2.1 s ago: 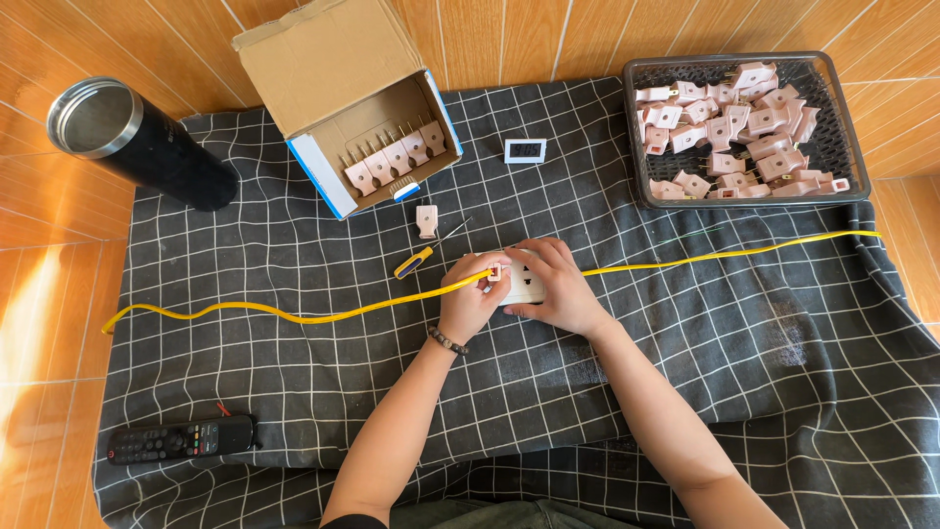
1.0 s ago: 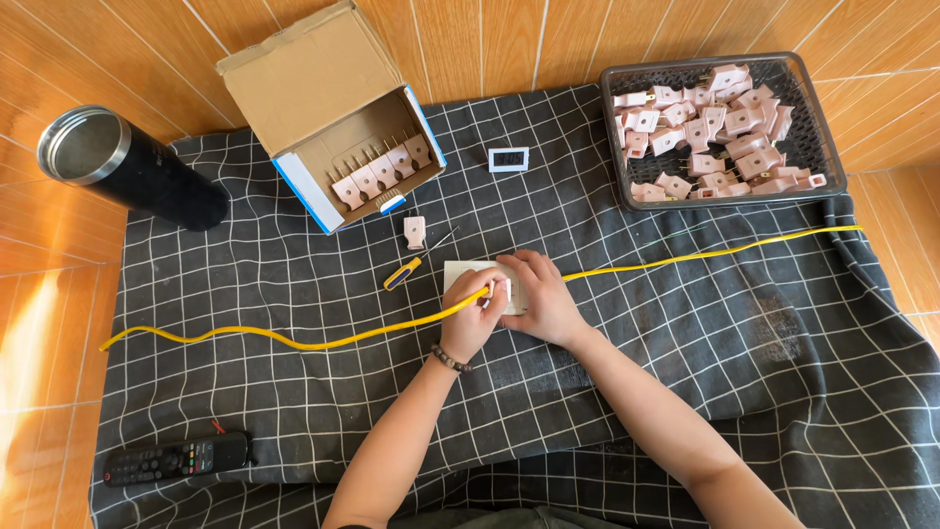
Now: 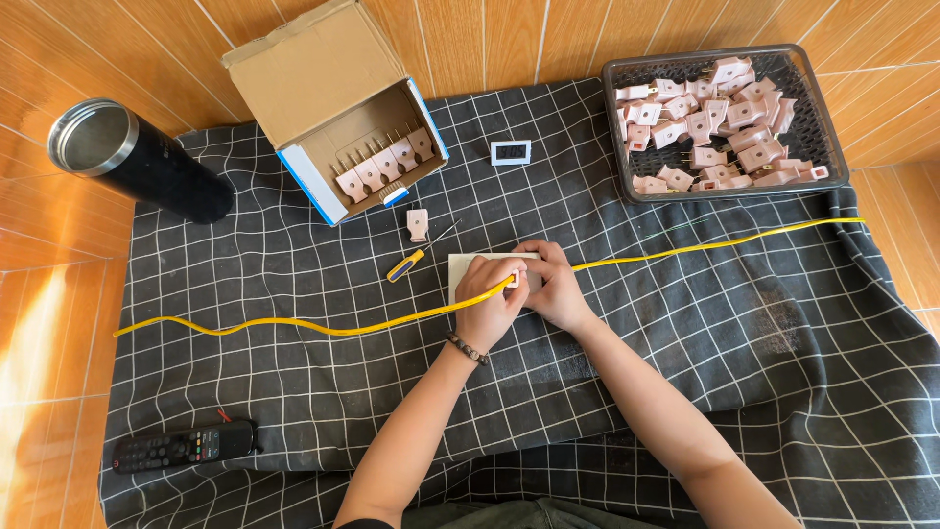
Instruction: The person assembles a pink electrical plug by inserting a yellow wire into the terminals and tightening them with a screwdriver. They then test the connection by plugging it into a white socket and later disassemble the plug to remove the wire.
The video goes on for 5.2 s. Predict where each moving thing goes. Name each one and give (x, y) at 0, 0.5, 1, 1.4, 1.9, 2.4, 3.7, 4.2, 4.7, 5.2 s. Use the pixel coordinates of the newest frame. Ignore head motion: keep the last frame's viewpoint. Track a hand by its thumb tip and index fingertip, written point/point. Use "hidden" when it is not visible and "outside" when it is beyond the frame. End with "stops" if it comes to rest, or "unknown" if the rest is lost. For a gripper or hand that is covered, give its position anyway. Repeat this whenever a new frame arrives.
white socket with yellow lead: (496, 275) (495, 275) (496, 276) (496, 275) (497, 275) (499, 276) (499, 277) (517, 278) (643, 248) (643, 246)
loose yellow wire: (314, 328) (316, 334) (315, 328) (313, 328) (314, 327) (316, 329) (315, 331) (281, 338) (280, 316) (297, 303)
pink plug body: (513, 278) (511, 276) (510, 274) (510, 273) (510, 275) (509, 274) (509, 276) (485, 263) (485, 240) (502, 236)
pink plug cover: hidden hidden hidden hidden hidden hidden hidden (486, 262) (487, 240) (500, 234)
left hand: (522, 273)/(524, 268) (526, 277)/(508, 268) (529, 271)/(506, 285) (528, 271)/(506, 283) (526, 270)/(505, 285) (523, 269)/(503, 287) (524, 272)/(506, 286) (477, 267)/(476, 292) (473, 249)/(488, 263) (502, 258)/(511, 272)
right hand: (502, 293)/(507, 267) (503, 293)/(504, 263) (502, 290)/(504, 264) (504, 290)/(504, 266) (505, 290)/(504, 263) (505, 312)/(503, 249) (507, 315)/(502, 252) (521, 315)/(516, 252) (634, 279)/(642, 223) (507, 237)/(481, 233)

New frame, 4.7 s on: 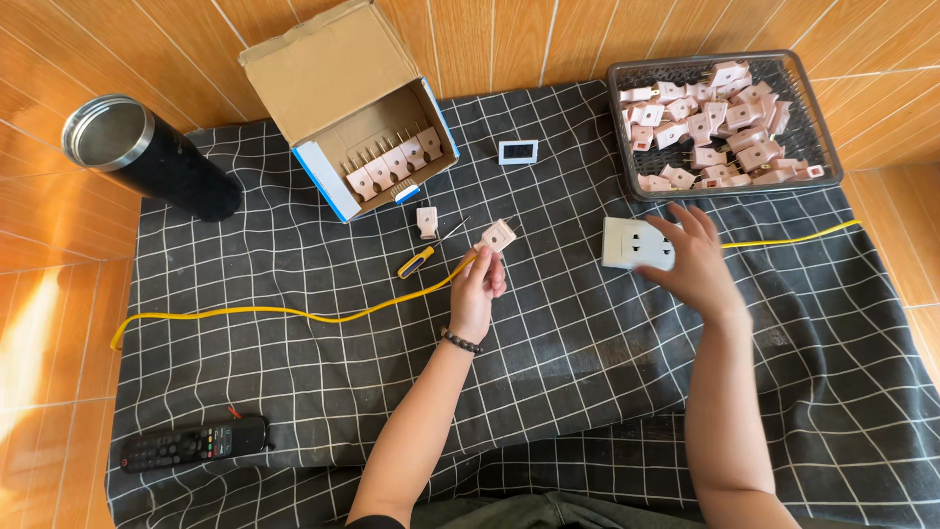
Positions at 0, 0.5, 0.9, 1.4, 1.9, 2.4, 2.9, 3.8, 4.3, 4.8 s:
loose yellow wire: (294, 312) (310, 299) (330, 302) stops
yellow and blue screwdriver: (427, 251) (427, 251) (430, 246) (457, 249) (479, 261) (479, 257) stops
pink plug body: (496, 237) (512, 233) (526, 232) stops
pink plug cover: (498, 237) (510, 232) (525, 230) stops
left hand: (485, 246)/(499, 260) (512, 255)/(520, 269) (460, 248)/(461, 246) (443, 244)/(443, 226) (484, 267)/(481, 255) (479, 261)/(483, 250) (471, 255)/(469, 236) (462, 252)/(467, 251) (479, 256)/(475, 242) (470, 251)/(469, 247)
right hand: (640, 276)/(648, 221) (517, 234)/(491, 230) (532, 230)/(517, 242) (522, 234)/(515, 231) (524, 234)/(518, 227) (520, 239)/(523, 225) (522, 240)/(531, 219) stops

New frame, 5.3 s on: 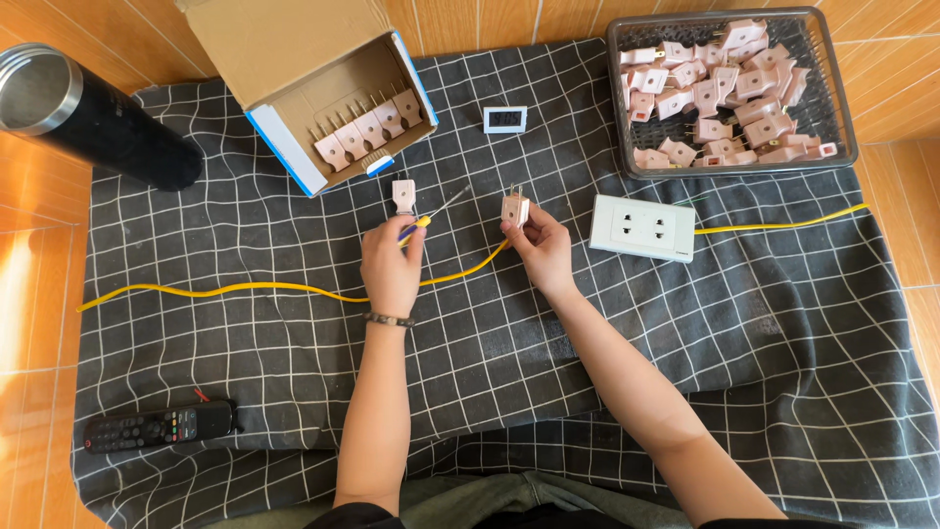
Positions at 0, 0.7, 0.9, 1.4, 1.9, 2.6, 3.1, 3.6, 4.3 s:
loose yellow wire: (300, 287) (286, 312) (284, 313) (287, 315) (288, 313) (286, 314) (277, 324) (287, 311) (289, 307)
yellow and blue screwdriver: (423, 222) (427, 228) (427, 228) (427, 228) (427, 228) (427, 228) (427, 228) (427, 227) (442, 248)
pink plug body: (517, 210) (490, 236) (493, 236) (494, 228) (503, 223) (497, 205) stops
pink plug cover: (513, 210) (484, 236) (484, 237) (453, 234) stops
metal plug prong: hidden hidden hidden (487, 211) (488, 213) (500, 231) (490, 242) (508, 230) (511, 234)
metal plug prong: hidden hidden hidden (500, 211) (498, 207) (484, 214) (474, 220) hidden hidden
left hand: (421, 228)/(413, 222) (493, 258)/(487, 221) (496, 259)/(480, 221) (490, 255)/(479, 241) (487, 252)/(481, 237) (491, 257)/(487, 248) (474, 251)/(464, 233) (417, 248)/(412, 222) (442, 252)/(445, 241)
right hand: (502, 223)/(516, 196) (502, 229)/(479, 227) (506, 228)/(486, 233) (509, 228)/(486, 231) (514, 222)/(512, 215) (520, 222)/(514, 217) (498, 241)/(501, 236) (523, 220)/(522, 217) (524, 221)/(520, 212)

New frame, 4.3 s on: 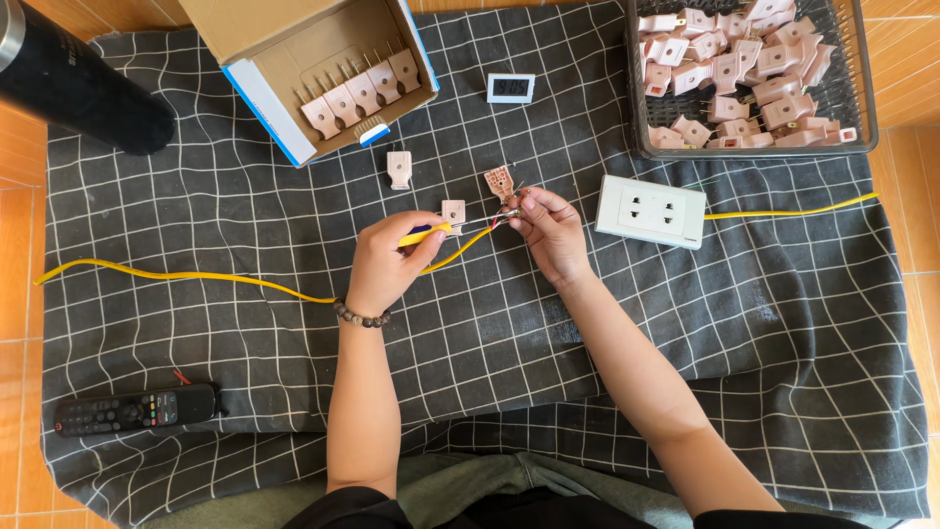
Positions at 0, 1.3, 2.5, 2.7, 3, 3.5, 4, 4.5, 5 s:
yellow and blue screwdriver: (442, 228) (444, 227) (448, 222) (446, 224) (445, 229) (455, 240) (452, 240) (455, 243) (461, 244)
metal plug prong: (513, 213) (516, 212) (521, 210) (521, 212) (520, 210) (513, 207) (510, 204) (497, 248) (498, 244)
left hand: (442, 231)/(445, 219) (432, 218)/(438, 227) (448, 226)/(447, 215) (435, 218)/(439, 222) (437, 218)/(444, 228) (475, 235)/(461, 246) (476, 237)/(461, 243) (481, 237)/(461, 248) (485, 242)/(465, 251)
right hand: (527, 199)/(523, 189) (524, 198)/(525, 192) (531, 195)/(532, 189) (527, 197)/(528, 191) (530, 195)/(531, 190) (532, 196)/(530, 196) (514, 208)/(518, 205) (481, 238)/(488, 232) (527, 196)/(509, 187)

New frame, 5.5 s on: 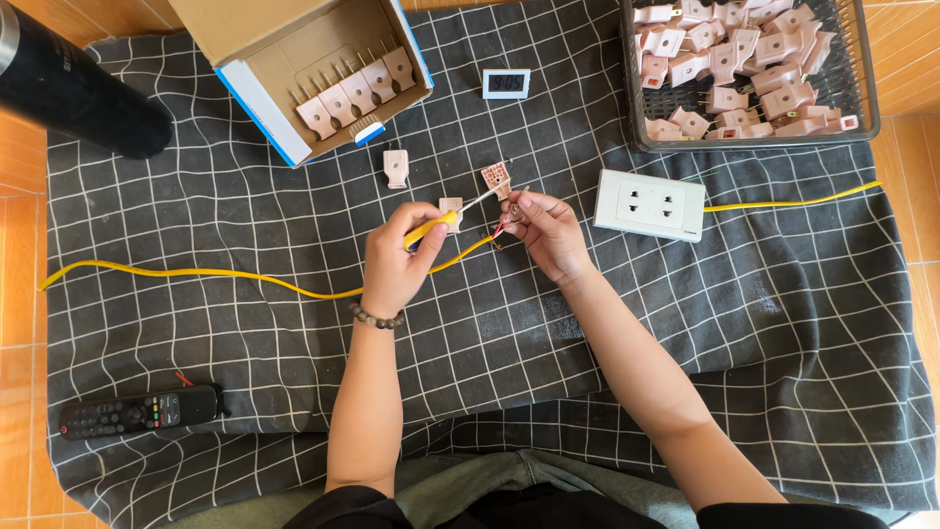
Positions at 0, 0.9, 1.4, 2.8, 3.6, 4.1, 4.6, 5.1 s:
yellow and blue screwdriver: (448, 217) (443, 231) (448, 232) (446, 222) (448, 221) (439, 226) (416, 210) (408, 216)
left hand: (445, 222)/(439, 214) (432, 231)/(435, 230) (435, 234)/(440, 233) (436, 222)/(433, 220) (439, 227)/(444, 210) (423, 211)/(433, 216) (431, 206)/(427, 202) (499, 242)/(501, 235)
right hand: (522, 198)/(510, 194) (521, 198)/(511, 195) (523, 196)/(514, 193) (520, 195)/(516, 194) (523, 194)/(519, 192) (517, 196)/(514, 194) (522, 196)/(517, 191) (508, 212)/(503, 212)

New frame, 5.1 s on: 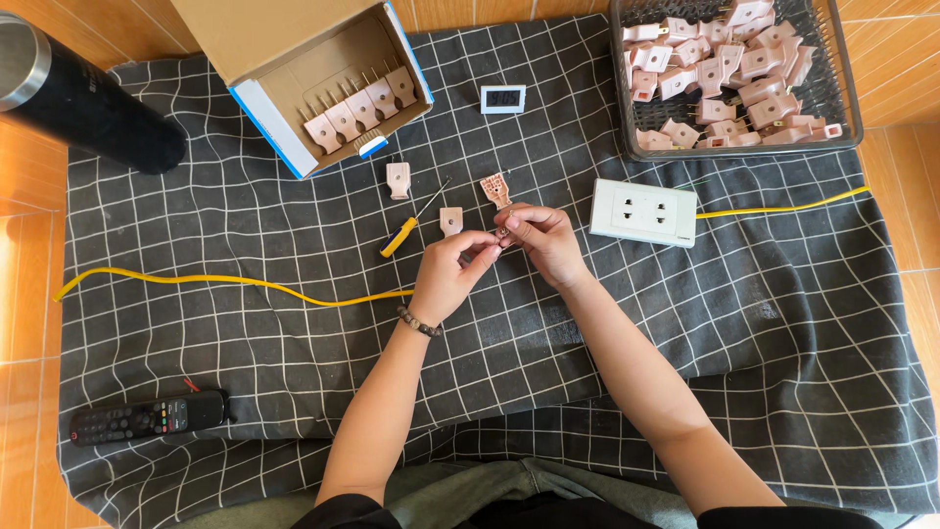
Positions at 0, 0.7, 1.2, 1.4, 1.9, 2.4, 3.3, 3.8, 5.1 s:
loose yellow wire: (279, 287) (280, 296) (264, 295) (246, 299) (239, 329) stops
pink plug body: (495, 190) (495, 190) (495, 190) (495, 190) (495, 190) (498, 201) (506, 218) (495, 232) (493, 236)
metal plug prong: (493, 248) (493, 248) (493, 248) (493, 248) (493, 248) (489, 241) (481, 228) stops
metal plug prong: (504, 231) (502, 234) (519, 210) (517, 210) hidden hidden hidden hidden hidden
left hand: (498, 247)/(500, 240) (491, 244)/(493, 240) (465, 225)/(464, 216) (418, 210)/(420, 209) (422, 212)/(421, 199) (502, 256)/(502, 246) (474, 232)/(480, 219) (465, 232)/(478, 225) (468, 233)/(483, 232)
right hand: (507, 219)/(502, 219) (504, 221)/(501, 225) (517, 216)/(516, 204) (522, 215)/(517, 203) (488, 231)/(495, 212) (500, 218)/(501, 204) (513, 211)/(501, 201) (490, 233)/(483, 215) (485, 236)/(483, 218)

